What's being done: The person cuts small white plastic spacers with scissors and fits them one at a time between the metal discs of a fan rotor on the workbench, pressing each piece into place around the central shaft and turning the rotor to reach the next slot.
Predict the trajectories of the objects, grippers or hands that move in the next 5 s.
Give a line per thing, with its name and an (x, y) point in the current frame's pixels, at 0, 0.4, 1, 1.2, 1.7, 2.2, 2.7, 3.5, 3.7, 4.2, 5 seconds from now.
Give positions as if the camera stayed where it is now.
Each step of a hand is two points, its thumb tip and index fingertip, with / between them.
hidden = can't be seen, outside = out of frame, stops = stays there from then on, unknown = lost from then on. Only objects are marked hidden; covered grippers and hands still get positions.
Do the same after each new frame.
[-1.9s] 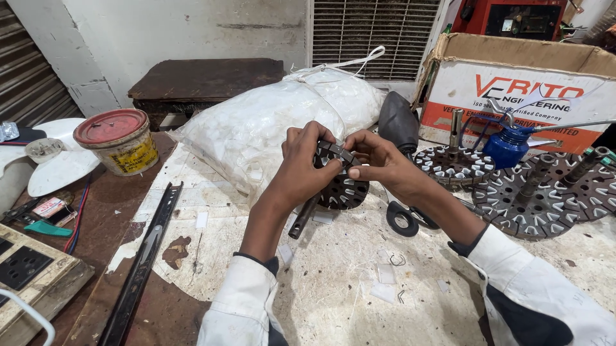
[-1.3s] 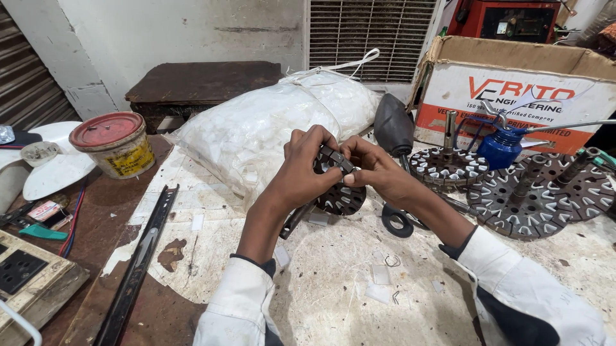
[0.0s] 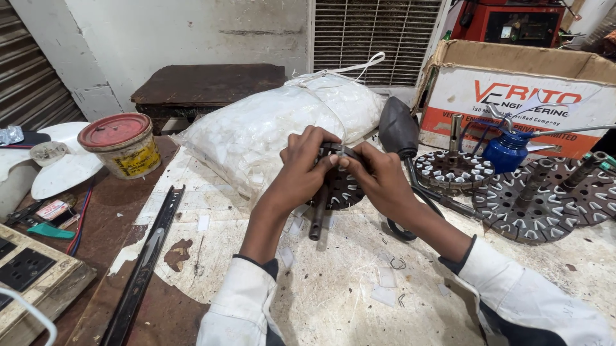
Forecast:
dark slotted fan rotor with shaft: (332, 179) (339, 177) (350, 173) (350, 172) (348, 172) (356, 170) (347, 173) (345, 175) (336, 170) (331, 170) (341, 175)
small white plastic spacer: hidden hidden hidden hidden hidden hidden hidden (320, 139) (304, 141) (291, 146) (317, 138)
left hand: (339, 157)/(338, 146) (333, 153)/(341, 142) (326, 152)/(339, 131) (324, 153)/(334, 132) (319, 159)/(315, 138) (337, 234)/(318, 212) (311, 209)/(311, 217) (314, 141)/(312, 142) (300, 144)/(300, 145) (288, 147)/(289, 152) (315, 135)/(324, 143)
right hand: (343, 160)/(348, 160) (346, 153)/(350, 159) (366, 143)/(362, 144) (367, 145)/(366, 140) (363, 148)/(365, 142) (376, 146)/(380, 141) (369, 148)/(364, 138) (341, 146)/(335, 130) (335, 151)/(331, 124) (346, 166)/(341, 133) (362, 172)/(361, 150)

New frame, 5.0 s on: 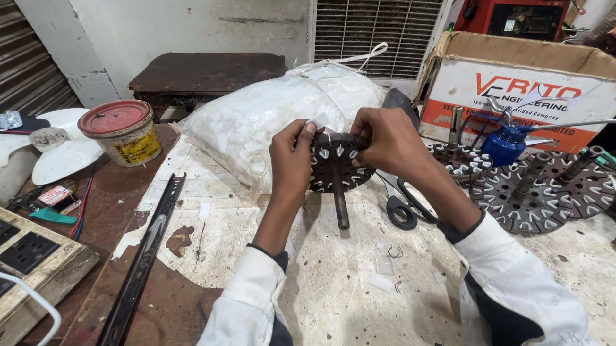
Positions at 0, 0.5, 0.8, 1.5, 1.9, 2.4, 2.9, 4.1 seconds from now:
small white plastic spacer: (316, 127) (331, 135) (334, 124) (333, 121) (335, 120) (339, 117) (337, 114) (345, 120)
left hand: (314, 124)/(322, 132) (327, 128)/(333, 135) (332, 125)/(339, 130) (326, 114)/(333, 128) (331, 121)/(334, 123) (337, 123)/(335, 119) (332, 119)/(338, 116) (324, 143)/(328, 133)
right hand: (359, 161)/(359, 139) (349, 144)/(351, 123) (347, 127)/(341, 119) (345, 131)/(342, 122) (342, 129)/(340, 120) (347, 123)/(344, 116) (345, 119)/(340, 113) (345, 124)/(347, 115)

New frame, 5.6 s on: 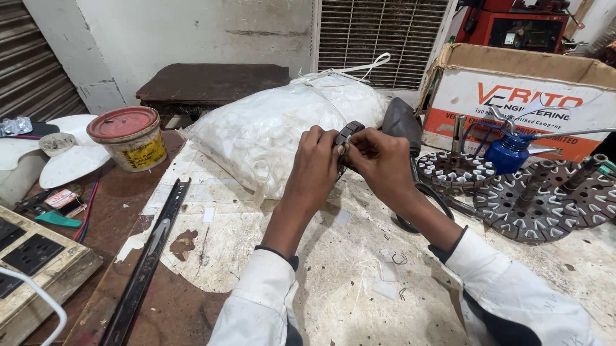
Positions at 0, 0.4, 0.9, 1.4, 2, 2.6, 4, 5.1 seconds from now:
large black-handled scissors: (414, 209) (414, 209) (414, 209) (414, 209) (414, 209) (414, 209) (414, 209) (410, 185)
right hand: (349, 145)/(351, 140) (347, 148)/(345, 138) (351, 145)/(352, 139) (350, 145)/(351, 134) (341, 162)/(340, 119) (351, 146)/(343, 128) (355, 151)/(341, 119) (421, 214)/(417, 192)

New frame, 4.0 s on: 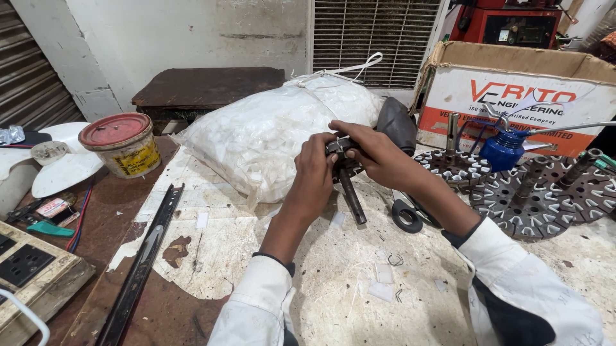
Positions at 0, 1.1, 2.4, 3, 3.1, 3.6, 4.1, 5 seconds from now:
large black-handled scissors: (404, 205) (402, 186) (407, 137) (399, 152) (399, 152) (398, 149) (398, 146) (391, 188)
left hand: (336, 149)/(334, 140) (331, 139)/(319, 140) (333, 143)/(320, 137) (343, 144)/(330, 145) (344, 143)/(330, 145) (346, 141)/(331, 144) (344, 143)/(331, 143) (331, 141)/(334, 123)
right hand: (347, 153)/(332, 120) (416, 214)/(412, 192) (405, 182)/(425, 160) (386, 196)/(409, 170) (387, 197)/(411, 167) (391, 197)/(406, 159) (401, 193)/(403, 151) (386, 220)/(407, 205)

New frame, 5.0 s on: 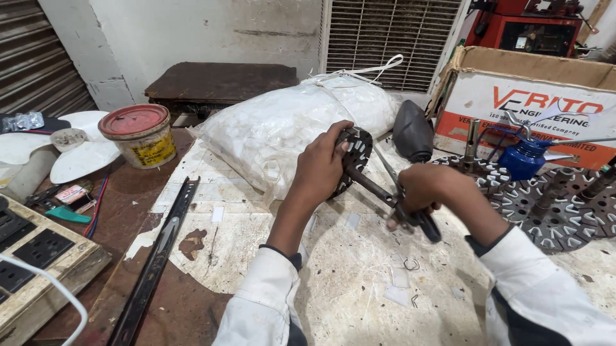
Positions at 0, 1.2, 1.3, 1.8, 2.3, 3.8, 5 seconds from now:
large black-handled scissors: (402, 192) (416, 209) stops
left hand: (345, 142)/(348, 124) (347, 145)/(348, 124) (347, 145)/(348, 123) (350, 145)/(351, 124) (350, 144)/(348, 123) (323, 133)/(332, 120) (349, 154)/(352, 143)
right hand: (395, 223)/(417, 210) (364, 134)/(354, 129) (365, 133)/(354, 128) (367, 133)/(355, 128) (365, 134)/(354, 128) (343, 161)/(350, 121) (381, 180)/(385, 135)

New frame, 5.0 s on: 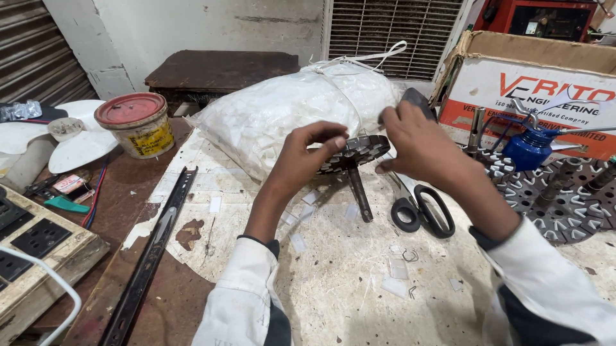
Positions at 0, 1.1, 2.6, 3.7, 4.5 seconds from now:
small white plastic spacer: hidden hidden (352, 109) (350, 115) (381, 113)
left hand: (345, 143)/(348, 132) (336, 128)/(334, 109) (347, 111)/(343, 104) (346, 114)/(342, 112) (371, 148)/(361, 142)
right hand: (378, 170)/(382, 124) (342, 220)/(337, 209) (359, 117)/(358, 108) (350, 130)/(355, 103) (384, 105)/(384, 100)

